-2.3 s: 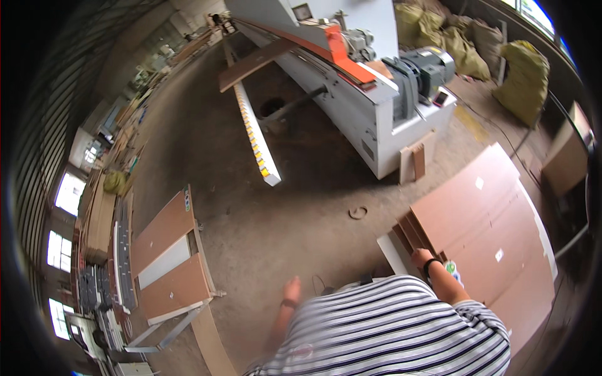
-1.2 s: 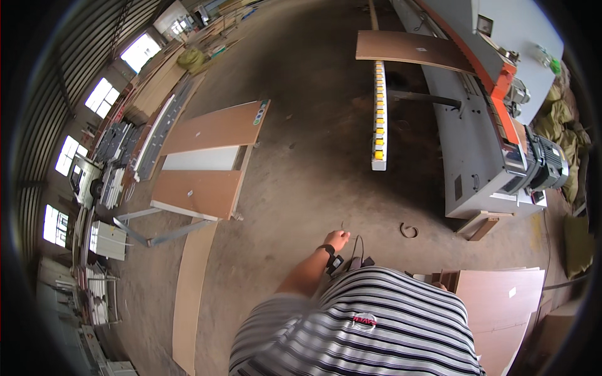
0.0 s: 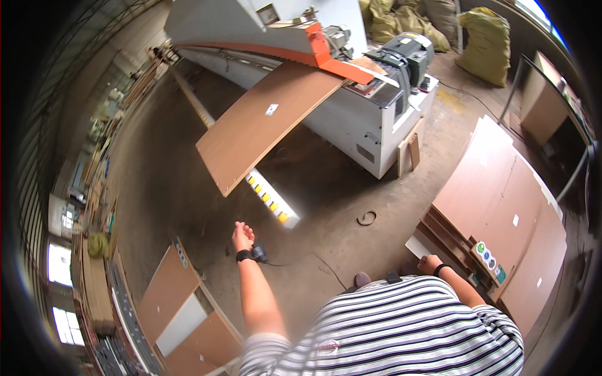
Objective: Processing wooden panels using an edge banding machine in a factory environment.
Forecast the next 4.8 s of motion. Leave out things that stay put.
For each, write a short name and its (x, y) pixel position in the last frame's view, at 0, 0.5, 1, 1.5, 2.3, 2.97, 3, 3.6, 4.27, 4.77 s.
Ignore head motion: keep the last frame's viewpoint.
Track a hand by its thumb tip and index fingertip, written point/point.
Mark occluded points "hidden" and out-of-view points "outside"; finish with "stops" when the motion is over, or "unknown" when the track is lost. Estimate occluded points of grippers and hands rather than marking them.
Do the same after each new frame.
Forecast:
short brown wooden panel: (265, 118) (291, 131) (328, 153) (398, 191) (498, 192) (525, 211) (525, 212) (511, 227) stops
left hand: (239, 220)/(244, 220) (241, 206)/(246, 207) (286, 248)/(289, 245) (308, 256)/(315, 243) (467, 211)/(466, 208) (492, 221)/(492, 222) (491, 224)/(491, 225) (407, 239)/(402, 242) outside outside
right hand: (420, 263)/(422, 263) (412, 242)/(413, 244) (369, 159)/(363, 158) (429, 229)/(425, 218) (488, 247)/(483, 240) (525, 279)/(524, 278) (525, 279)/(525, 279) (485, 288)/(481, 290) (379, 286)/(378, 286) (273, 306)/(275, 306)

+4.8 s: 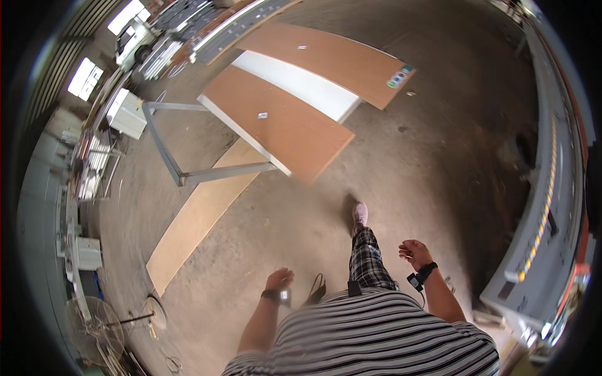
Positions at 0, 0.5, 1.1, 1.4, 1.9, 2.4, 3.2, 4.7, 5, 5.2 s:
medium brown wooden panel: (275, 120) (275, 120) (277, 107) stops
left hand: (288, 269)/(290, 269) (311, 209)/(313, 210) (315, 170)/(315, 174) (281, 202)/(274, 197) (274, 219)/(272, 218) (290, 151)/(296, 154) unknown
right hand: (410, 242)/(408, 243) (357, 165)/(357, 168) (347, 141)/(347, 142) (327, 155)/(326, 157) (415, 201)/(416, 205) (397, 270)/(394, 272) (414, 276)/(414, 279) (398, 268)/(397, 269) (361, 252)/(365, 256) (305, 213)/(307, 213)

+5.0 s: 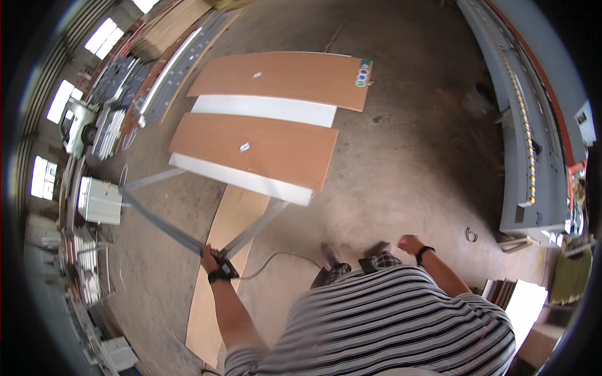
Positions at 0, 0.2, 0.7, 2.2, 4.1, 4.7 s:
metal cart with gray handle: (165, 228) (169, 226) (240, 206) (173, 138) (168, 196) (168, 196)
left hand: (208, 243)/(210, 250) (223, 244)/(227, 251) (256, 217)/(263, 218) (184, 146)/(188, 155) (216, 222)/(209, 225) (347, 235)/(344, 234)
right hand: (398, 245)/(401, 247) (345, 237)/(344, 236) (333, 207)/(325, 217) (394, 246)/(390, 248) (413, 256)/(411, 257) (441, 254)/(438, 255)

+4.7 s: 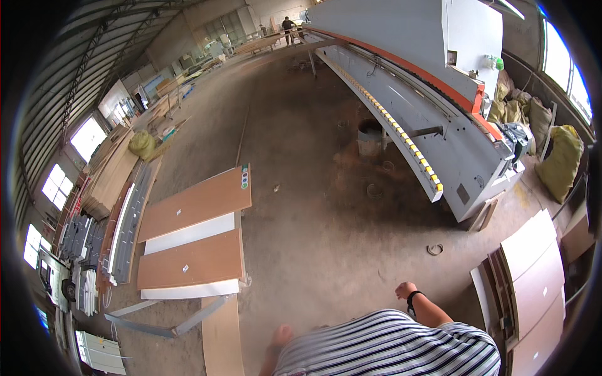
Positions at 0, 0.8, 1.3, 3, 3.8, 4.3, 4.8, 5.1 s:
left hand: (290, 326)/(289, 327) (286, 334)/(285, 335) (287, 333)/(287, 334) (302, 334)/(309, 327) (283, 341)/(281, 339) (290, 335)/(292, 332) (287, 341)/(289, 336) (296, 360)/(302, 352)
right hand: (397, 290)/(396, 292) (384, 300)/(385, 298) (383, 303)/(383, 304) (357, 320)/(353, 321) (352, 315)/(344, 314) (346, 321)/(342, 322) (371, 329)/(359, 325) (372, 333)/(365, 329)

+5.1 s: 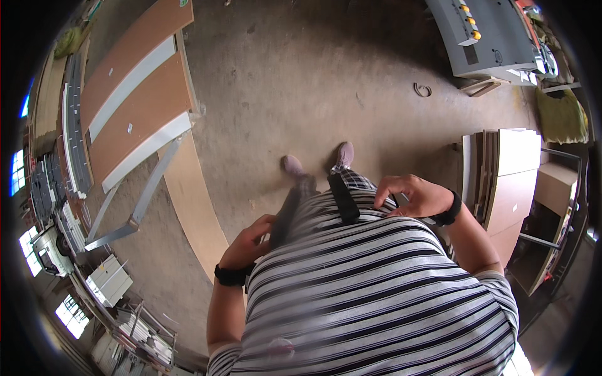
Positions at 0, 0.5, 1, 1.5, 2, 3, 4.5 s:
left hand: (278, 241)/(285, 227) (278, 223)/(279, 213) (269, 192)/(268, 191) (288, 202)/(296, 195) (274, 203)/(282, 208) (145, 202)/(137, 199) (202, 128)/(205, 119)
right hand: (390, 213)/(379, 203) (380, 194)/(382, 190) (373, 170)/(377, 167) (368, 181)/(363, 177) (353, 168)/(352, 163) (362, 142)/(365, 145) (429, 84)/(425, 91)

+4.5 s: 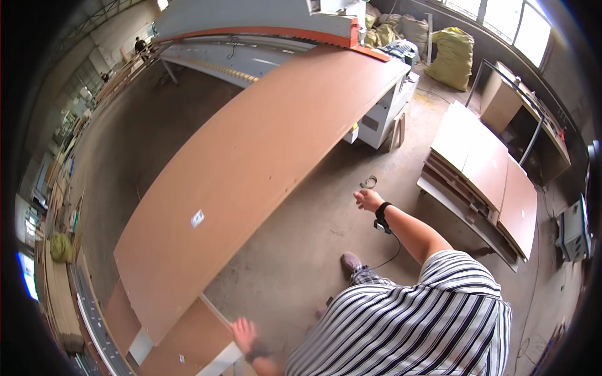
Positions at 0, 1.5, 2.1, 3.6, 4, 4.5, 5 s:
long brown wooden panel: (249, 155) (238, 255) (276, 205) (243, 272) (213, 328) (210, 331) (201, 325)
left hand: (239, 327)/(237, 321) (237, 333)/(242, 323) (256, 319)/(261, 310) (252, 330)/(262, 329) (237, 367)/(239, 374) (274, 341)/(272, 346) (279, 313)/(280, 313)
right hand: (354, 193)/(357, 198) (386, 154)/(385, 168) (377, 168)/(379, 181) (379, 152)/(379, 150) (318, 227)/(320, 225) (286, 269)/(282, 268) (240, 256)/(240, 256)

